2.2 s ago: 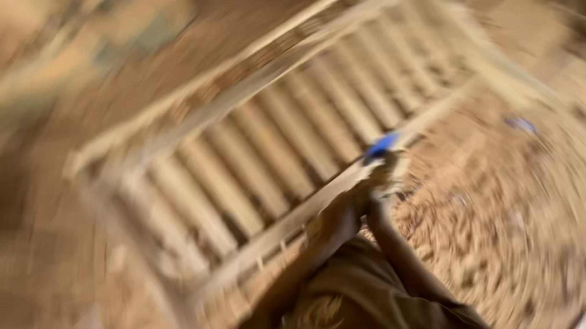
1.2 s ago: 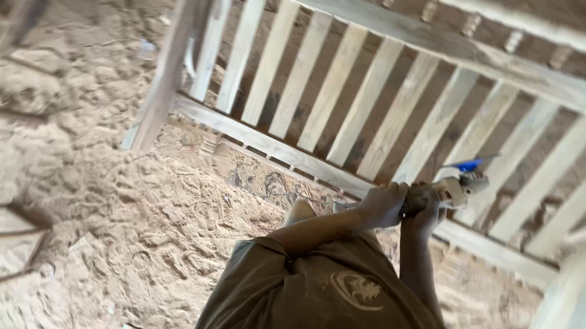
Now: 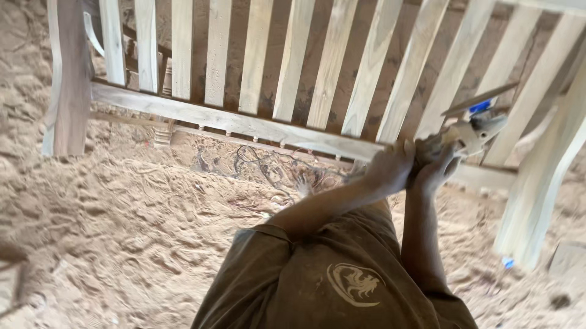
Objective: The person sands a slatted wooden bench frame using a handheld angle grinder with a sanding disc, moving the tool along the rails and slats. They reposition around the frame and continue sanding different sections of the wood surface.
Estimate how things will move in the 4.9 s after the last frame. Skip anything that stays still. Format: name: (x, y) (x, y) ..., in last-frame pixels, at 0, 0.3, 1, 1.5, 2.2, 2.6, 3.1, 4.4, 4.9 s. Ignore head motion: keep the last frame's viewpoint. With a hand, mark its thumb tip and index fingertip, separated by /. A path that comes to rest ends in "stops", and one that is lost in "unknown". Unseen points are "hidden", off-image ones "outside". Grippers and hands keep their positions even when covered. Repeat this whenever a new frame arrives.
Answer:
angle grinder with blue sanding disc: (455, 140) (457, 93) (397, 56) (317, 12) outside (361, 6) (346, 12) outside (426, 22)
grinder power cord: (320, 175) (316, 162) (306, 129) (299, 106) (287, 87) hidden hidden (343, 86) (351, 83)
left hand: (409, 161)/(406, 146) (420, 129)/(414, 115) (392, 115)/(374, 95) (326, 63)/(318, 49) (308, 47)/(304, 40) (355, 58)/(349, 40) (357, 57)/(349, 42) (378, 37)/(371, 30) (428, 67)/(413, 52)
right hand: (454, 143)/(446, 134) (460, 96)/(446, 92) (381, 72)/(384, 57) (296, 18)/(303, 7) outside (329, 2)/outside (329, 10)/(333, 5) outside (411, 21)/(414, 12)

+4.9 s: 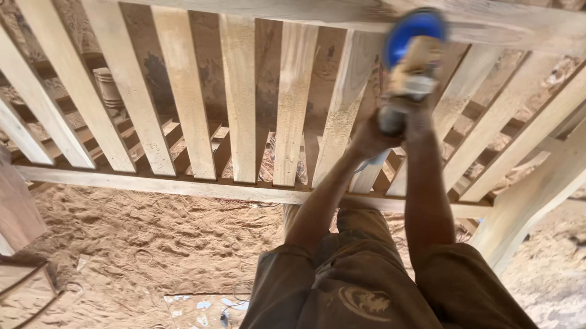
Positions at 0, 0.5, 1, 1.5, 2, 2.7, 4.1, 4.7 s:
angle grinder with blue sanding disc: (407, 80) (300, 47) (484, 75) (409, 64) (430, 78) (502, 90) (332, 66) (544, 131)
grinder power cord: (314, 174) (323, 171) (357, 172) (391, 173) (388, 191) hidden (359, 186) hidden
left hand: (406, 134)/(392, 103) (332, 104)/(323, 82) (462, 134)/(457, 93) (418, 122)/(414, 110) (432, 135)/(421, 125) (489, 150)/(476, 121) (363, 113)/(354, 94) (503, 184)/(490, 137)
right hand: (385, 96)/(392, 70) (281, 75)/(288, 43) (447, 79)/(454, 54) (394, 81)/(398, 57) (417, 88)/(419, 69) (477, 99)/(486, 83) (313, 89)/(314, 56) (583, 132)/(536, 107)

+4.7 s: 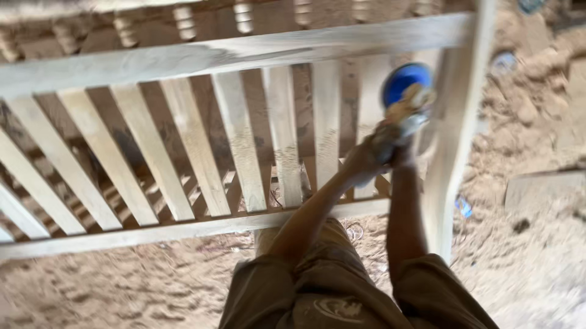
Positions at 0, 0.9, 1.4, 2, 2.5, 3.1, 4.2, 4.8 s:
angle grinder with blue sanding disc: (401, 117) (362, 214) (394, 169) (411, 74) (413, 58) (376, 83) (386, 65) (373, 82)
left hand: (393, 169)/(375, 133) (351, 258)/(343, 226) (383, 219)/(375, 187) (392, 131)/(381, 104) (400, 117)/(388, 87) (378, 138)/(362, 117) (386, 122)/(372, 98) (379, 134)/(366, 116)
right hand: (416, 110)/(385, 100) (346, 234)/(347, 215) (382, 184)/(379, 170) (406, 84)/(406, 69) (404, 69)/(403, 59) (365, 102)/(367, 90) (378, 82)/(381, 62) (364, 95)/(377, 67)

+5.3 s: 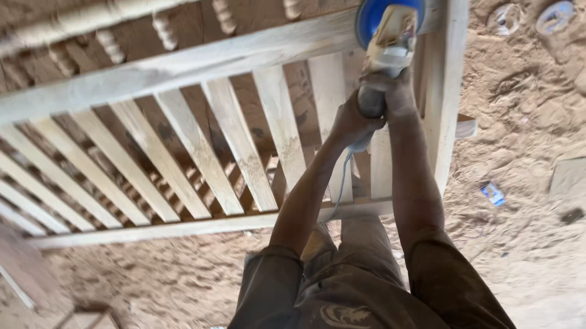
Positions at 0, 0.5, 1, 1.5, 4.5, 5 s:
angle grinder with blue sanding disc: (385, 57) (278, 94) (380, 57) (244, 106) hidden hidden
grinder power cord: (342, 183) (321, 196) (309, 200) (298, 204) (318, 314) outside
left hand: (389, 120)/(372, 85) (316, 135)/(308, 116) (389, 120)/(368, 84) (293, 137)/(283, 124) outside outside
right hand: (361, 76)/(365, 51) (262, 119)/(266, 82) (356, 80)/(358, 50) (226, 135)/(227, 114) unknown

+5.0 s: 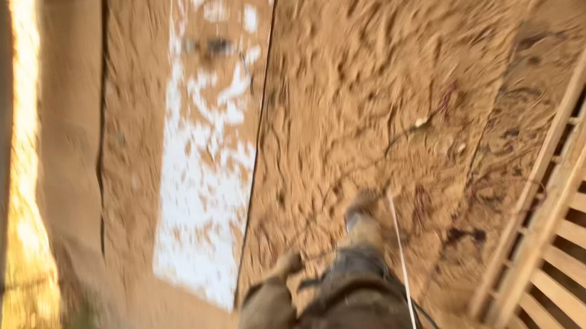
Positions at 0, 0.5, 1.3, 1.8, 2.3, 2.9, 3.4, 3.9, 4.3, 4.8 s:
grinder power cord: (320, 255) (374, 229) outside outside outside (504, 262) (498, 225) outside outside outside
left hand: (303, 245)/(298, 241) (322, 227)/(324, 223) outside outside outside outside (543, 170)/(533, 167) outside outside outside

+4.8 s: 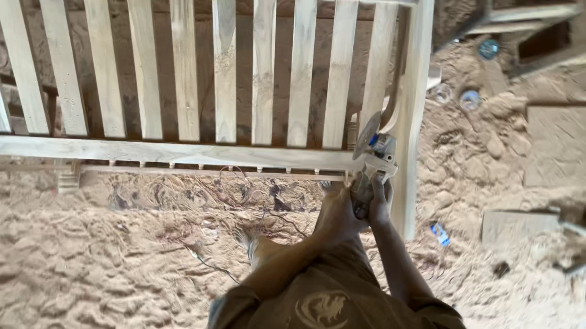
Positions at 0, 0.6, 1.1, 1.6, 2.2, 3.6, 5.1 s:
angle grinder with blue sanding disc: (371, 166) (394, 155) (398, 156) (393, 114) (376, 51) (361, 140) (335, 43)
grinder power cord: (288, 222) (305, 232) (324, 232) (304, 227) (278, 219) (279, 236) (259, 229)
left hand: (370, 218)/(351, 189) (399, 205)/(375, 185) (405, 206)/(379, 188) (407, 160)/(380, 142) (397, 85)/(373, 79) (383, 165)/(362, 160) (358, 73)/(336, 69)
right hand: (377, 180)/(371, 172) (407, 161)/(389, 161) (411, 158)/(389, 161) (390, 125)/(379, 117) (372, 51)/(364, 49) (365, 141)/(356, 146) (332, 39)/(327, 41)

